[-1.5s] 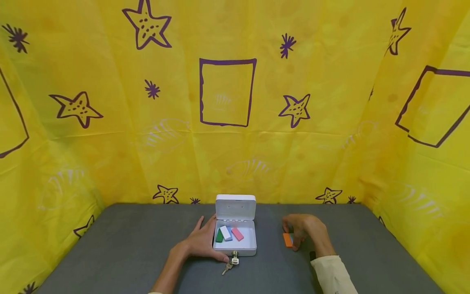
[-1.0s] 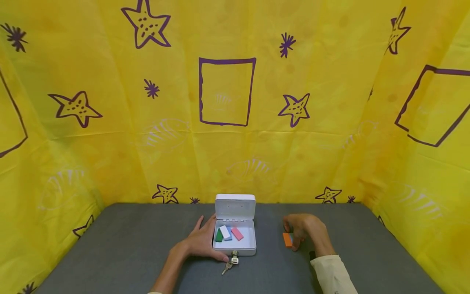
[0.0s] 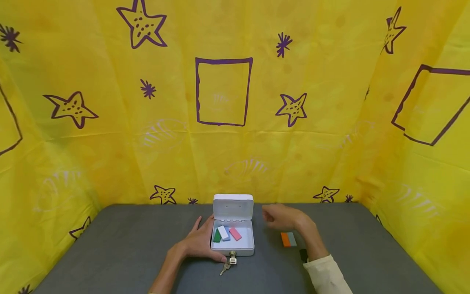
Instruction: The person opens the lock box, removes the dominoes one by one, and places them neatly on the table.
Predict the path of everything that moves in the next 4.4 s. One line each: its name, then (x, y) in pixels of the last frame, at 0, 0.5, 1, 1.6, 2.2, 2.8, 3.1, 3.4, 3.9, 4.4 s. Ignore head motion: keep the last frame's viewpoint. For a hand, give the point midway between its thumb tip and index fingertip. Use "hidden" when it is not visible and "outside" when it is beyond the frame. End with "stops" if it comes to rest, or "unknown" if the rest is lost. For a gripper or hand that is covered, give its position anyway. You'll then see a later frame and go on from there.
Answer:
pink domino: (235, 234) (235, 234) hidden hidden (235, 225) (257, 216) (280, 216) (293, 223) (300, 236) (298, 238)
right hand: (266, 224) (231, 233) (227, 234) (230, 237) (230, 229) (254, 216) (276, 216) (289, 222) (303, 234) (299, 239)

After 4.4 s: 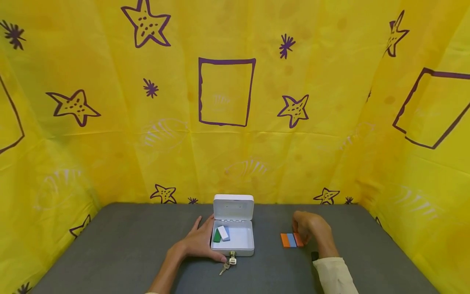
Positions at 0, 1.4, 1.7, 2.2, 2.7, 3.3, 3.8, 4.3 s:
right hand: (299, 240) (258, 234) (236, 226) (219, 235) (219, 236) (221, 236) (224, 240) (226, 239)

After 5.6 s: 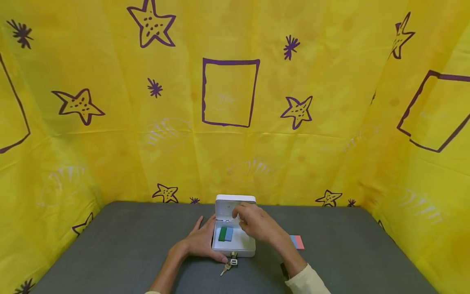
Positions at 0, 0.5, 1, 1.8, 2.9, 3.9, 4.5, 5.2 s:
white domino: hidden (273, 204) (304, 214) (308, 239) (306, 242) stops
right hand: (235, 223) (270, 204) (301, 214) (308, 240) (305, 243) (283, 230) (237, 229) (228, 238)

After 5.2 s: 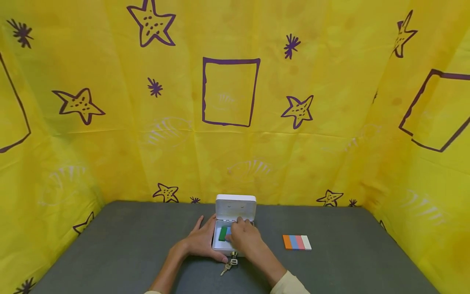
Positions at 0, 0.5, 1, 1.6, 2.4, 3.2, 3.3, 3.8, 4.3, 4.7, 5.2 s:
light blue domino: (229, 232) (229, 233) (229, 235) (228, 231) (231, 223) (254, 216) (258, 215) (275, 214) (291, 214) (307, 222) (315, 242)
right hand: (228, 237) (228, 239) (227, 239) (227, 234) (228, 224) (252, 219) (255, 218) (272, 214) (288, 214) (307, 222) (316, 242)

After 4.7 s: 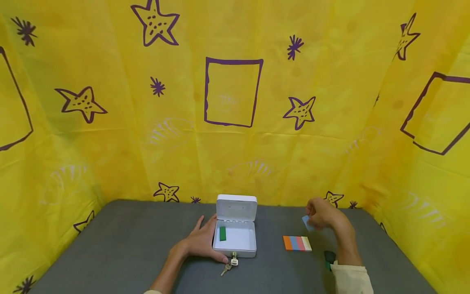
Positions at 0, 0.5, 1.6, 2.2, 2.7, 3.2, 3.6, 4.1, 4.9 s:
light blue domino: (308, 223) (315, 243) stops
right hand: (308, 223) (317, 243) (313, 242) (315, 238) (298, 225) (273, 217) (245, 219) (225, 232) (225, 241)

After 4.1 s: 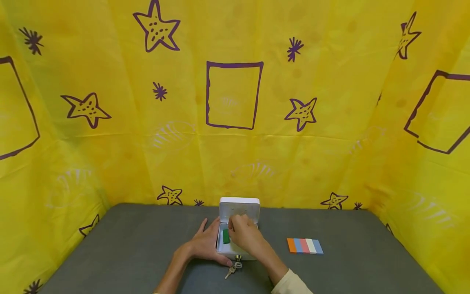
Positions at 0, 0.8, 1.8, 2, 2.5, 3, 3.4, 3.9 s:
green domino: (226, 236) (230, 238) (234, 232) (237, 228) (251, 225) (265, 223) (293, 222) (317, 225)
right hand: (228, 234) (229, 244) (232, 236) (234, 233) (245, 224) (260, 223) (288, 220) (315, 224)

